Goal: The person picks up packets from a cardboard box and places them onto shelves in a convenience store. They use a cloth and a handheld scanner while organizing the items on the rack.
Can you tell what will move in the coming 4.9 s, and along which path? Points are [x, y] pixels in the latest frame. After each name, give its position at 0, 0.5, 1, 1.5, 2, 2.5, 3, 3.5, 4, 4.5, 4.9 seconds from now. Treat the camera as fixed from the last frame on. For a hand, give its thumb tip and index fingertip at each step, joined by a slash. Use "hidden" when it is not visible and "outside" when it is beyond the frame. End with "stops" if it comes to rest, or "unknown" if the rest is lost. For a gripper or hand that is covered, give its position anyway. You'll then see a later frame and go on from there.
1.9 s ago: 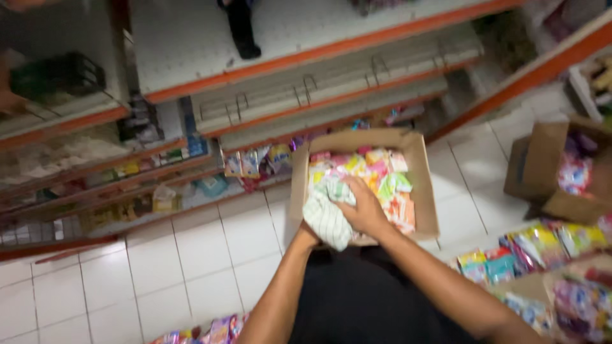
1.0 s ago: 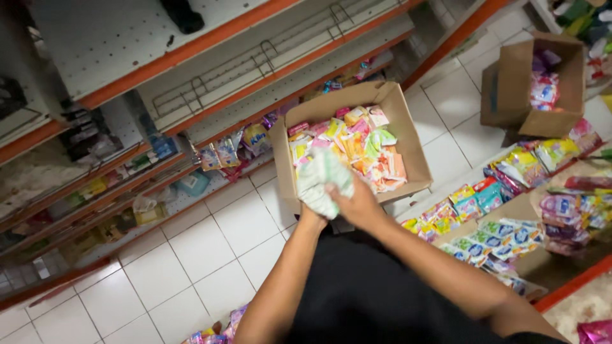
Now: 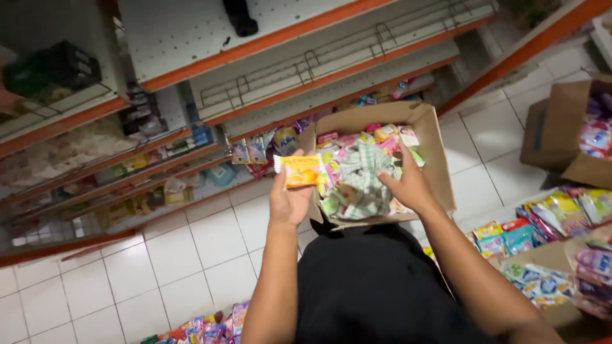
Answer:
green and white checked cloth: [364, 182] [384, 197] [372, 166] [374, 170] [376, 177] [376, 177] [446, 224] [434, 215] [376, 179] [395, 206] [409, 201]
orange Harmony soap packet: [300, 171] [354, 150] outside stops
orange Harmony soap packet: hidden hidden hidden hidden hidden hidden hidden hidden hidden [390, 161] [412, 190]
left hand: [282, 169]/[300, 153] [353, 161]/[346, 149] outside outside [343, 195]/[338, 191] [360, 206]/[354, 206] [359, 187]/[342, 187] [355, 183]/[345, 179] [368, 172]/[374, 165] [380, 147]/[388, 145] [400, 160]/[402, 160]
right hand: [376, 176]/[391, 146] [363, 157]/[360, 140] [365, 175]/[365, 171] [375, 177]/[383, 171] [394, 187]/[400, 177] [391, 197]/[394, 184] [478, 244]/[478, 241] [452, 224]/[447, 224] [380, 174]/[382, 161] [410, 166]/[401, 168] [422, 169]/[410, 164]

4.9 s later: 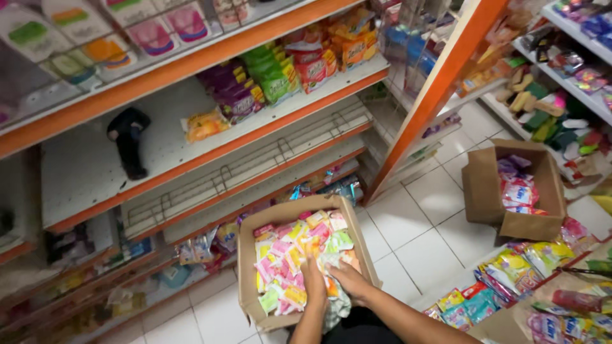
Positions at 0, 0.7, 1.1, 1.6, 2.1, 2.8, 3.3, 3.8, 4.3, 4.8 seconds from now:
green and white checked cloth: [336, 291] [328, 278] [330, 303] [327, 270] [327, 270] [327, 270] [327, 270] [327, 270] [327, 256] [326, 273]
orange Harmony soap packet: [328, 284] [296, 274] [274, 268] [285, 226] [243, 229] [216, 153] [209, 128] [217, 129] [215, 142] hidden
left hand: [309, 256]/[316, 254] [311, 273]/[318, 269] [247, 268]/[262, 253] [265, 251]/[265, 241] [216, 241]/[233, 232] [187, 166]/[172, 151] [194, 141]/[181, 143] [193, 137]/[172, 135] [226, 230]/[222, 226] [308, 286]/[296, 290]
right hand: [327, 264]/[319, 258] [315, 279]/[315, 270] [308, 289]/[306, 259] [297, 224]/[295, 221] [241, 235]/[241, 206] [212, 162]/[217, 153] [216, 149]/[209, 129] [269, 241]/[273, 231] [322, 281]/[326, 267] [349, 295]/[360, 294]

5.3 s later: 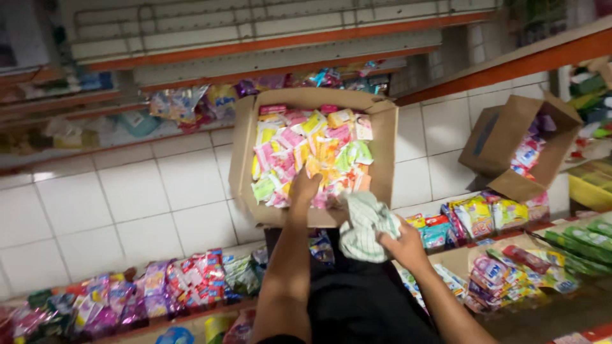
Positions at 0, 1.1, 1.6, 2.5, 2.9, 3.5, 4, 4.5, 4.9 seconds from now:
green and white checked cloth: [366, 226] [329, 234] [319, 241] [317, 208] [317, 208] [317, 208] [317, 208] [316, 203] [326, 205]
orange Harmony soap packet: [314, 167] [301, 213] [281, 203] outside outside outside outside stops
left hand: [320, 175]/[306, 163] [285, 211]/[294, 201] [259, 195]/[271, 182] outside outside outside outside [286, 178]/[281, 170] [300, 180]/[290, 177]
right hand: [377, 234]/[379, 217] [311, 197]/[308, 194] [311, 219]/[312, 211] [336, 3]/outside outside outside outside [318, 221]/[319, 215] [355, 221]/[360, 215]

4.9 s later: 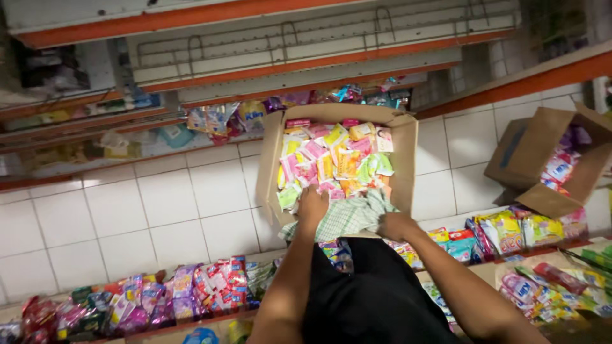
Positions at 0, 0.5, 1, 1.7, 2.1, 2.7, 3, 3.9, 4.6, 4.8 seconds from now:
green and white checked cloth: [349, 216] [420, 257] [353, 196] [351, 195] [334, 181] [358, 169] [368, 175] stops
orange Harmony soap packet: hidden hidden hidden [340, 213] [319, 191] [323, 178] [343, 134] outside outside outside
left hand: [325, 191]/[316, 188] [338, 180]/[326, 179] [343, 209]/[344, 199] [340, 246]/[336, 252] [336, 222]/[333, 214] [336, 206]/[333, 182] [349, 156]/[345, 128] [360, 11]/outside outside outside
right hand: [378, 234]/[383, 229] [438, 289]/[443, 282] [354, 228]/[363, 213] [367, 185]/[354, 182] [346, 228]/[346, 205] [365, 188]/[393, 159] [372, 161]/[373, 119] outside outside outside

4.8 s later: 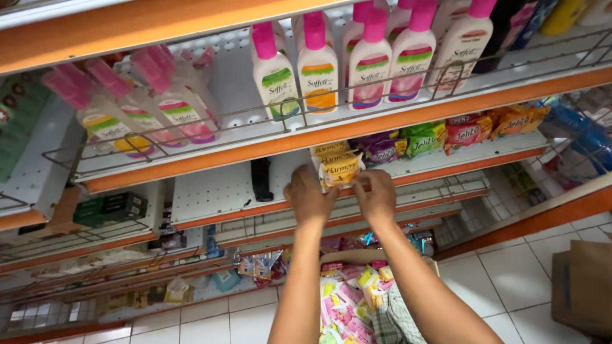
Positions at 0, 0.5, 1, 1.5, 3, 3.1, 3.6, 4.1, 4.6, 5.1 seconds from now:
green and white checked cloth: [397, 317] [397, 317] [397, 317] [398, 324] outside outside outside outside outside outside
orange Harmony soap packet: [341, 170] [334, 161] stops
orange Harmony soap packet: hidden hidden outside outside outside outside outside outside [353, 299] [337, 200]
left hand: [339, 187]/[311, 166] [331, 176]/[306, 150] [339, 284]/[330, 273] outside outside outside outside/[378, 343] outside [338, 286]/[343, 278] [330, 201]/[323, 198]
right hand: [353, 182]/[361, 175] [360, 209]/[364, 200] outside outside outside/[377, 340] outside outside [394, 325]/[401, 313] [363, 311]/[358, 297] [354, 198]/[361, 182]

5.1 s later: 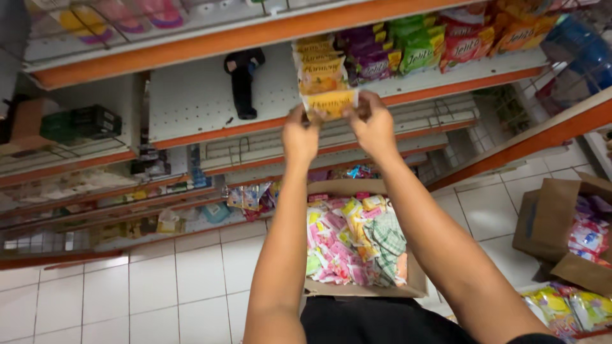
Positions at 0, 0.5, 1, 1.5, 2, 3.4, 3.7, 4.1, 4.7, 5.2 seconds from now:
green and white checked cloth: [388, 244] [388, 244] [388, 244] [390, 217] [408, 252] [406, 277] [396, 296] [393, 299] [381, 246] [381, 246]
orange Harmony soap packet: [330, 104] [325, 68] [331, 102] stops
orange Harmony soap packet: hidden hidden hidden hidden hidden [361, 266] [351, 258] [343, 231] [344, 128] [328, 77]
left hand: [322, 116]/[314, 114] [318, 89]/[301, 78] [305, 115]/[289, 102] [352, 269]/[350, 267] [359, 240]/[347, 239] [360, 279]/[353, 271] [359, 263]/[346, 249] [344, 237]/[337, 227] [337, 137]/[322, 123] [318, 94]/[304, 78]
right hand: [347, 113]/[356, 95] [340, 91]/[343, 80] [355, 218]/[360, 211] [375, 254]/[383, 243] [432, 298]/[428, 285] [377, 243]/[369, 243] [363, 266]/[366, 262] [377, 276]/[380, 255] [354, 134]/[360, 120] [340, 87]/[353, 81]

